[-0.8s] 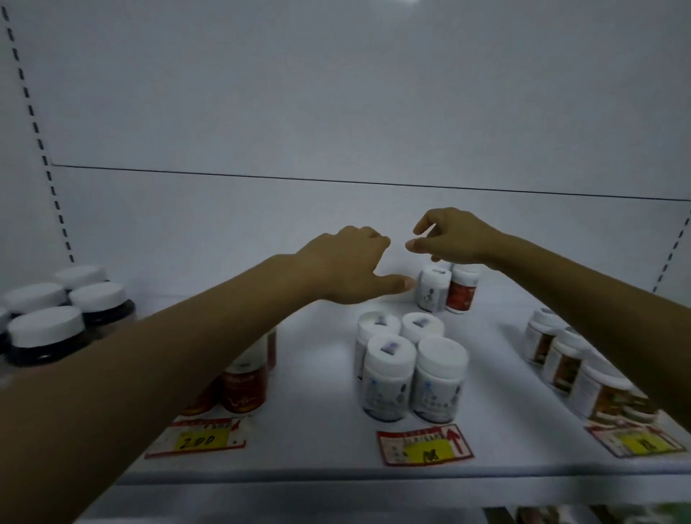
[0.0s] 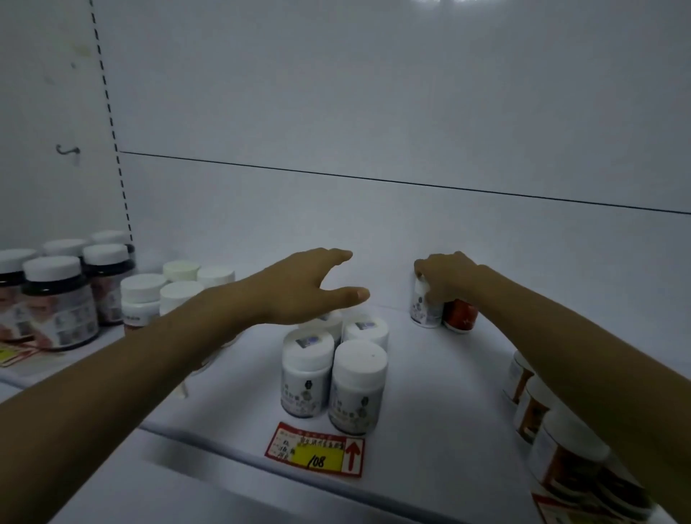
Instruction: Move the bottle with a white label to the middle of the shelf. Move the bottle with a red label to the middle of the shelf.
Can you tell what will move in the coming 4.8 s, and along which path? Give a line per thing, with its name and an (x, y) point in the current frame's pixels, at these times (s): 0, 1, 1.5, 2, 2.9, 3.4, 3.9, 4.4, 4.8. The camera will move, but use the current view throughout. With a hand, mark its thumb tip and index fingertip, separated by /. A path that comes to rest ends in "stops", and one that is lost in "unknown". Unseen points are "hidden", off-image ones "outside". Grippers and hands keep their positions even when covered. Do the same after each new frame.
white bottle with white label: (425, 303) (325, 297) (327, 305) (334, 315) stops
white bottle with red label: (461, 312) (461, 312) (461, 312) (461, 312) (440, 285) (344, 217) (216, 190) (221, 212) (202, 248)
left hand: (366, 289)/(356, 248) (306, 284)/(320, 302) (317, 291)/(341, 301) (322, 231)/(318, 234) (425, 274)/(399, 240) (359, 244)/(333, 198) (219, 208)/(228, 179) (167, 242)/(188, 225) (143, 231)/(169, 238)
right hand: (425, 301)/(421, 273) (321, 300)/(317, 281) (328, 302)/(311, 296) (401, 259)/(401, 252) (433, 262)/(442, 242) (346, 170)/(352, 180) (231, 145)/(244, 159) (231, 187)/(253, 182) (209, 236)/(230, 229)

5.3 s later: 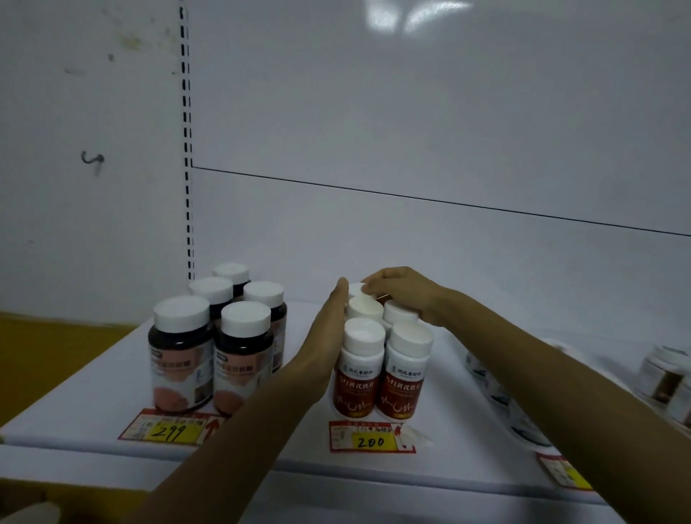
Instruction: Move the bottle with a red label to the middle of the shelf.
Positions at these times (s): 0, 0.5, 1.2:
left hand: (349, 287)/(376, 304) (339, 291)/(352, 301) (333, 301)/(357, 299)
right hand: (363, 288)/(360, 289) (440, 304)/(418, 311) (431, 326)/(393, 330)

